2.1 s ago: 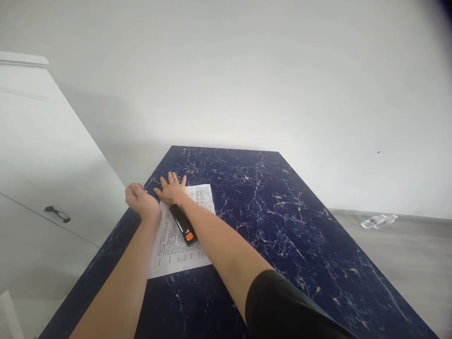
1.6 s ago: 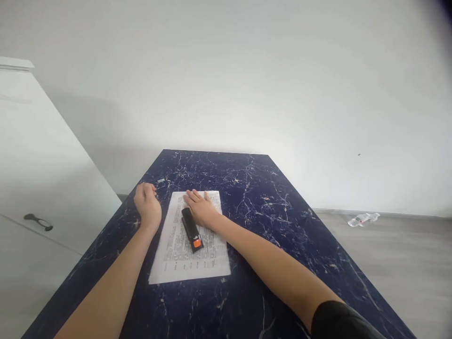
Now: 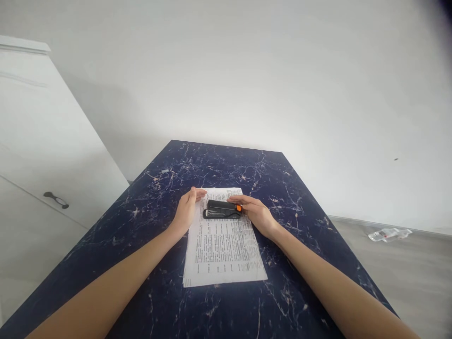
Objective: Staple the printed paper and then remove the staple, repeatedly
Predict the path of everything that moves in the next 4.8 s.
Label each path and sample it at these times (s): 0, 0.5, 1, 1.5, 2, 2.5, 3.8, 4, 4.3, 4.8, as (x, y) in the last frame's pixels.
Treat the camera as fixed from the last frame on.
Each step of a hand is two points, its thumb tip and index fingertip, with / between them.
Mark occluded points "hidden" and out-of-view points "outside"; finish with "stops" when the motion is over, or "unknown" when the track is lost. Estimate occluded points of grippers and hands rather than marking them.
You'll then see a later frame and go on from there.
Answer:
black stapler with orange button: (222, 210) (223, 209) (224, 206) (230, 206) (229, 210) stops
small strip of staples: (165, 171) (165, 171) (165, 171) (165, 171) (165, 171) (165, 171) (183, 182) (187, 185) (190, 185) (204, 202)
left hand: (195, 186)/(207, 193) (195, 187)/(208, 196) (197, 188)/(203, 188) (189, 186)/(193, 186) (216, 213)/(213, 216) (223, 222)/(214, 227) (169, 191)/(175, 186) (187, 187)/(188, 185) (192, 189)/(193, 183) (201, 206)/(205, 200)
right hand: (242, 208)/(230, 199) (240, 207)/(230, 200) (240, 219)/(228, 214) (237, 212)/(235, 204) (232, 218)/(229, 203) (230, 230)/(222, 224) (279, 187)/(275, 191) stops

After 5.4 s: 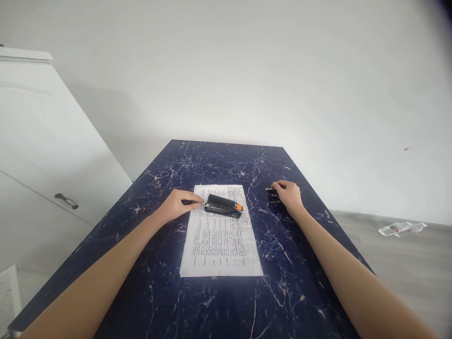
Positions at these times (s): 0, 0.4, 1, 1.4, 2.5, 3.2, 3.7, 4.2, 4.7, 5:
black stapler with orange button: (223, 206) (223, 206) (228, 208) (226, 218) (244, 189) (242, 208) (236, 210) (232, 210) (229, 212) (225, 213)
printed paper sheets: (220, 230) (220, 230) (220, 230) (220, 230) (211, 222) (190, 190) stops
left hand: (200, 205)/(205, 202) (194, 205)/(200, 203) (198, 207)/(201, 210) (211, 220)/(213, 219) (197, 197)/(197, 196) (170, 176)/(170, 171) stops
right hand: (275, 184)/(272, 188) (277, 180)/(275, 185) (227, 211)/(225, 201) (226, 223)/(221, 211) (246, 191)/(248, 184) (239, 214)/(237, 205) (239, 194)/(235, 204) (234, 202)/(235, 213) (230, 205)/(234, 213) (226, 207)/(232, 213)

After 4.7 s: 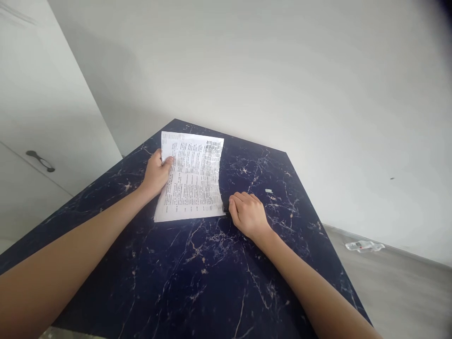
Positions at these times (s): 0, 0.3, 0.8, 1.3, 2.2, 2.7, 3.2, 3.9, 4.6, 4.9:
black stapler with orange button: (228, 206) (224, 207) (250, 205) (212, 192) (273, 250) (223, 225) (160, 206) (156, 201) (193, 216) (219, 225)
printed paper sheets: (191, 177) (191, 177) (194, 190) (205, 203) (264, 245) (212, 224) (155, 210) (153, 209) (183, 222) (209, 231)
left hand: (172, 158)/(173, 151) (172, 158)/(173, 152) (176, 168)/(175, 165) (185, 169)/(179, 175) (182, 167)/(178, 165) (162, 155)/(163, 155) (145, 157)/(147, 159) (152, 163)/(152, 164) (168, 161)/(169, 166) (200, 198)/(205, 194)
right hand: (232, 200)/(233, 208) (227, 201)/(231, 208) (248, 208)/(252, 207) (213, 200)/(213, 192) (262, 197)/(268, 186) (214, 180)/(223, 170) (165, 163)/(172, 153) (146, 210)/(153, 201) (191, 223)/(191, 213) (221, 231)/(219, 218)

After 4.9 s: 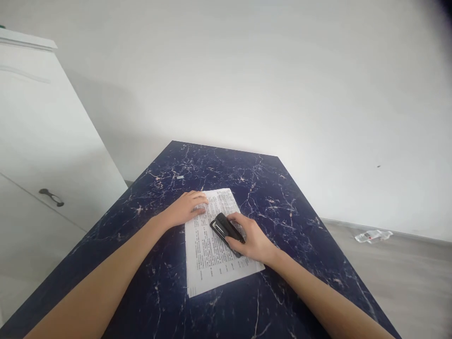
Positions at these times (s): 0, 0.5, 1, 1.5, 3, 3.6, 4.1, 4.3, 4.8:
black stapler with orange button: (227, 234) (222, 213) (219, 216) (219, 215) (220, 205) (232, 208) stops
small strip of staples: hidden hidden hidden hidden hidden hidden (248, 188) (263, 193) (262, 191)
left hand: (207, 211)/(210, 207) (202, 202)/(212, 204) (201, 195)/(207, 196) (197, 186)/(208, 198) (207, 195)/(208, 197) (214, 204)/(214, 198) (186, 183)/(188, 185) (173, 181)/(173, 174) (181, 188)/(182, 187)
right hand: (229, 239)/(226, 227) (227, 214)/(220, 206) (238, 213)/(224, 208) (238, 216)/(221, 211) (231, 219)/(216, 213) (228, 214)/(230, 200) (249, 191)/(249, 192) (261, 192)/(264, 196) (262, 192)/(265, 196)

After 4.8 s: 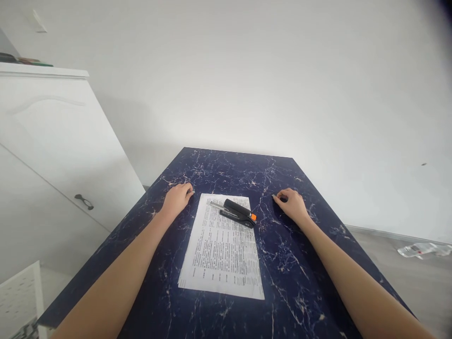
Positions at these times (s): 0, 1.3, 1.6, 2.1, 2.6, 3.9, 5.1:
small strip of staples: hidden (218, 204) (218, 204) (219, 206) hidden hidden (219, 222)
left hand: (192, 193)/(193, 193) (219, 207)/(224, 205) (219, 207)/(223, 204) (218, 208)/(223, 205) (214, 208)/(214, 200) (218, 215)/(221, 206) (213, 205)/(213, 198)
right hand: (275, 197)/(278, 201) (277, 197)/(278, 200) (277, 197)/(278, 199) (277, 197)/(278, 200) (275, 191)/(275, 192) (234, 218)/(235, 214) (239, 215)/(241, 208)

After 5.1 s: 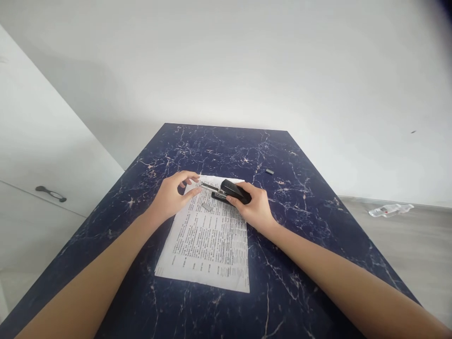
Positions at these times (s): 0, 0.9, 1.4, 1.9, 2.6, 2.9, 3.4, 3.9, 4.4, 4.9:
black stapler with orange button: (232, 192) (226, 198) (225, 200) (225, 200) (222, 207) (223, 207) (222, 202) stops
left hand: (198, 188)/(198, 179) (206, 196)/(208, 196) (208, 198)/(208, 200) (210, 201)/(209, 201) (205, 214)/(206, 205) (213, 210)/(213, 203) (206, 200)/(207, 192) (199, 193)/(203, 192) stops
right hand: (230, 196)/(231, 189) (226, 204)/(225, 196) (224, 204)/(225, 198) (224, 204)/(225, 199) (222, 213)/(221, 206) (222, 213)/(220, 206) (220, 209)/(220, 198) (242, 184)/(236, 191) (247, 186)/(239, 190) (245, 186)/(237, 189)

